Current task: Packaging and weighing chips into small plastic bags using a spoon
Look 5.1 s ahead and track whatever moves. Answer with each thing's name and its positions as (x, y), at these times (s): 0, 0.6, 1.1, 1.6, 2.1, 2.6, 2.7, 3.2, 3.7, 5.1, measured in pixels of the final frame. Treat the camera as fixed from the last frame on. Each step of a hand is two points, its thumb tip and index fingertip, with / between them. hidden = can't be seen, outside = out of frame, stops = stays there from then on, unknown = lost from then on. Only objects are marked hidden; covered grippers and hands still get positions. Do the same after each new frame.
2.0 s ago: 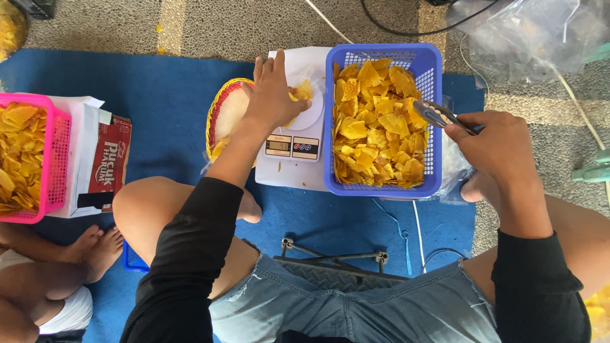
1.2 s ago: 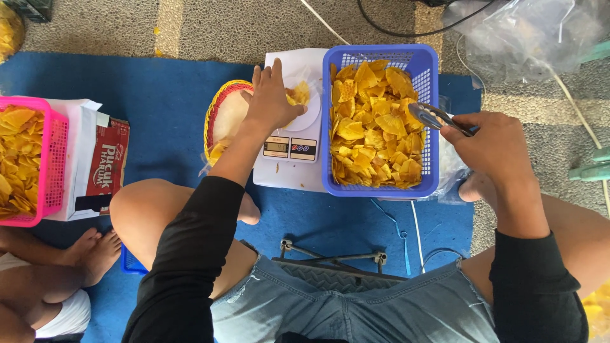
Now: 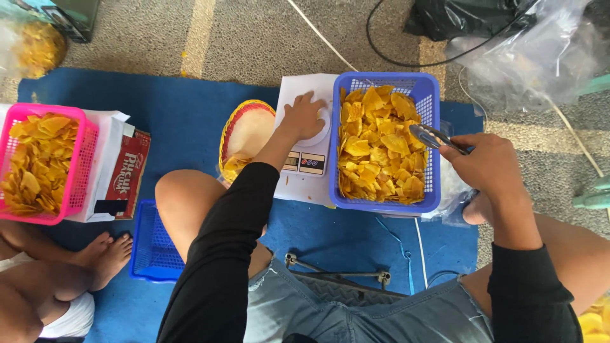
metal tongs: (439, 141) (449, 152) (447, 154) (461, 144) (402, 154) (405, 164) stops
small filled bag of chips: (315, 111) (248, 118) (242, 165) stops
small clear plastic bag: hidden hidden hidden hidden hidden hidden hidden hidden (480, 182) (395, 128)
empty clear plastic bag: hidden hidden hidden hidden hidden hidden hidden hidden (473, 186) (424, 113)
left hand: (321, 122)/(326, 106) (232, 112)/(231, 110) (252, 169)/(253, 165) (301, 118)/(297, 109) (345, 177)/(351, 158) (344, 176)/(351, 158) (341, 175)/(348, 157) (332, 166)/(337, 151) (339, 147)/(340, 137) (373, 124)/(405, 117)
right hand: (443, 147)/(451, 142) (456, 160)/(460, 155) (447, 159)/(453, 154) (437, 154)/(453, 156) (381, 160)/(402, 143) (448, 184)/(466, 159) (448, 184)/(465, 157) (447, 182)/(459, 155) (492, 152)/(497, 156) (432, 116)/(450, 82)

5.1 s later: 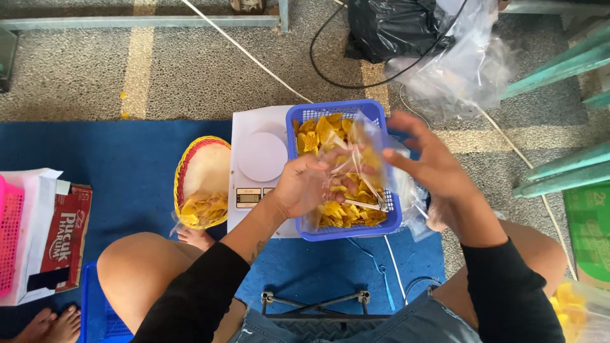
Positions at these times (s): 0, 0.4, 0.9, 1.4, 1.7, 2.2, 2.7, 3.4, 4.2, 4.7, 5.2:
metal tongs: (369, 195) (369, 195) (369, 195) (369, 195) (369, 195) (369, 195) (369, 195) (369, 195) (369, 195) (369, 195) (350, 191)
small clear plastic bag: (345, 167) (311, 173) (295, 175) (318, 192) (328, 198) (335, 194) (330, 199) (339, 190) (333, 186) (321, 159) (290, 137)
empty clear plastic bag: (368, 152) (413, 149) (417, 221) (397, 258) stops
left hand: (323, 167)/(352, 154) (301, 166)/(347, 148) (283, 164)/(326, 142) (310, 183)/(352, 159) (323, 186)/(352, 178) (340, 184)/(336, 191) (342, 195)/(336, 188) (350, 194)/(347, 156) (327, 171)/(321, 165) (304, 149)/(302, 145) (276, 132)/(273, 132)
right hand: (377, 152)/(388, 117) (424, 151)/(421, 150) (402, 206)/(411, 199) (344, 194)/(340, 166) (345, 181)/(347, 171) (360, 173)/(360, 180) (352, 191)/(348, 183) (348, 183)/(351, 180) (344, 175)/(343, 168) (351, 169)/(355, 153) (355, 213)/(356, 194)

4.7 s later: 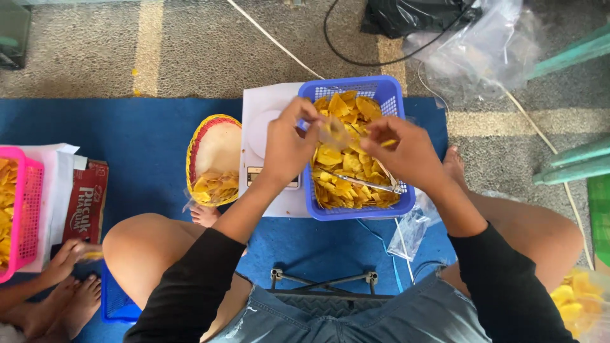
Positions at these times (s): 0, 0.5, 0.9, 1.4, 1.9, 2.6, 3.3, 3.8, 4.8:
metal tongs: (372, 175) (361, 169) (378, 146) (373, 146) (350, 169) (323, 188) (349, 148) (339, 158) (363, 141)
small clear plastic bag: (334, 133) (302, 110) (280, 144) (284, 172) (292, 191) (291, 202) (291, 155) (303, 172) (335, 151)
left hand: (317, 123)/(314, 118) (288, 104)/(285, 104) (286, 114)/(284, 112) (304, 145)/(311, 144) (321, 156)/(323, 157) (342, 155)/(337, 162) (304, 123)/(302, 119) (322, 141)/(326, 141) (314, 176)/(327, 129)
right hand: (364, 145)/(369, 128) (366, 191)/(368, 173) (390, 163)/(390, 150) (403, 152)/(418, 159) (391, 167)/(375, 169) (355, 181)/(345, 197) (365, 151)/(348, 149) (350, 161)/(331, 158) (379, 144)/(362, 139)

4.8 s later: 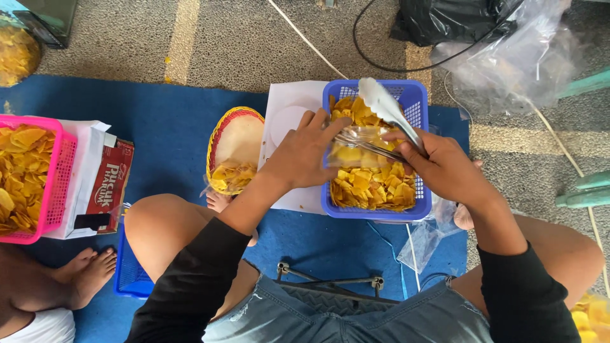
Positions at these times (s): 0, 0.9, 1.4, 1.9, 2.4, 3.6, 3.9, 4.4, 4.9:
metal tongs: (391, 133) (412, 124) (400, 167) (406, 157) (420, 159) (409, 161) (420, 148) (444, 120) (414, 116)
small clear plastic bag: (356, 148) (332, 124) (333, 111) (342, 113) stops
left hand: (334, 170)/(351, 125) (316, 145)/(313, 111) (321, 135)/(307, 101) (324, 140)/(320, 101) (330, 144)/(320, 104) (333, 142)/(318, 100) (336, 143)/(316, 101) (335, 140)/(319, 106) (339, 144)/(320, 105)
right hand: (402, 143)/(385, 137) (442, 145)/(435, 160) (392, 185)/(422, 167) (401, 170)/(413, 148) (415, 168)/(423, 153) (407, 173)/(412, 152) (424, 160)/(424, 146) (454, 139)/(452, 120) (422, 141)/(424, 116)

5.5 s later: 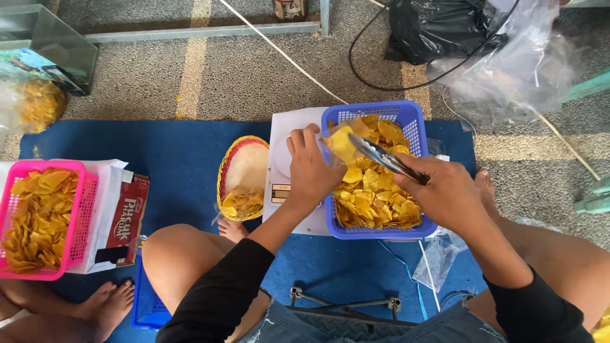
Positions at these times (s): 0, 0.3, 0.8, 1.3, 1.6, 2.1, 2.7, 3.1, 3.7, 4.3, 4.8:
metal tongs: (387, 159) (389, 167) (382, 168) (376, 174) (381, 170) (439, 129) (442, 113) (436, 130) (441, 123) (435, 121) (432, 119)
small clear plastic bag: (343, 143) (355, 155) (371, 178) (359, 180) (352, 169) (343, 147) (337, 133) (329, 136) (329, 141) (319, 144) (321, 149)
left hand: (336, 166)/(319, 133) (343, 174)/(336, 144) (363, 186)/(358, 154) (341, 194)/(352, 153) (345, 188)/(337, 149) (347, 181)/(325, 149) (351, 161)/(321, 132) (342, 168)/(316, 138) (342, 168)/(316, 137) (332, 168)/(303, 139) (331, 173)/(304, 145)
right hand: (398, 175)/(399, 152) (399, 181)/(400, 162) (392, 181)/(382, 160) (388, 187)/(380, 168) (395, 187)/(388, 161) (436, 154)/(428, 146) (476, 106)/(416, 121) (442, 124)/(419, 138) (447, 121)/(425, 136) (439, 126)/(424, 136) (436, 126)/(423, 147)

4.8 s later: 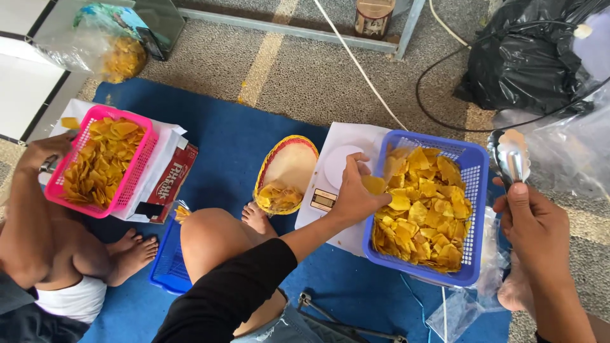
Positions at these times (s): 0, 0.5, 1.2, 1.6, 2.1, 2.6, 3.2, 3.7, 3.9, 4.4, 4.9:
metal tongs: (512, 174) (499, 175) (456, 218) (453, 217) (446, 216) (468, 209) (481, 197) (459, 207) (447, 213) (445, 207) (479, 199)
small clear plastic bag: (383, 171) (373, 170) (375, 170) (376, 172) (376, 176) (378, 174) (383, 174) (398, 186) (406, 193) (396, 191) (364, 165)
left hand: (387, 198)/(367, 163) (385, 192)/(359, 163) (372, 192)/(360, 153) (371, 197)/(361, 158) (372, 200)/(361, 159) (374, 199)/(363, 160) (372, 196)/(366, 163) (374, 199)/(385, 170) (380, 206)/(391, 176) (383, 209)/(386, 173) (383, 187)/(360, 157)
right hand: (516, 182)/(492, 199) (507, 186)/(490, 215) (445, 228)/(460, 213) (443, 224)/(446, 205) (434, 222)/(435, 201) (450, 210)/(457, 200) (485, 209)/(485, 196) (463, 217)/(470, 210) (452, 220)/(459, 212) (446, 218)/(452, 206) (476, 211)/(491, 204)

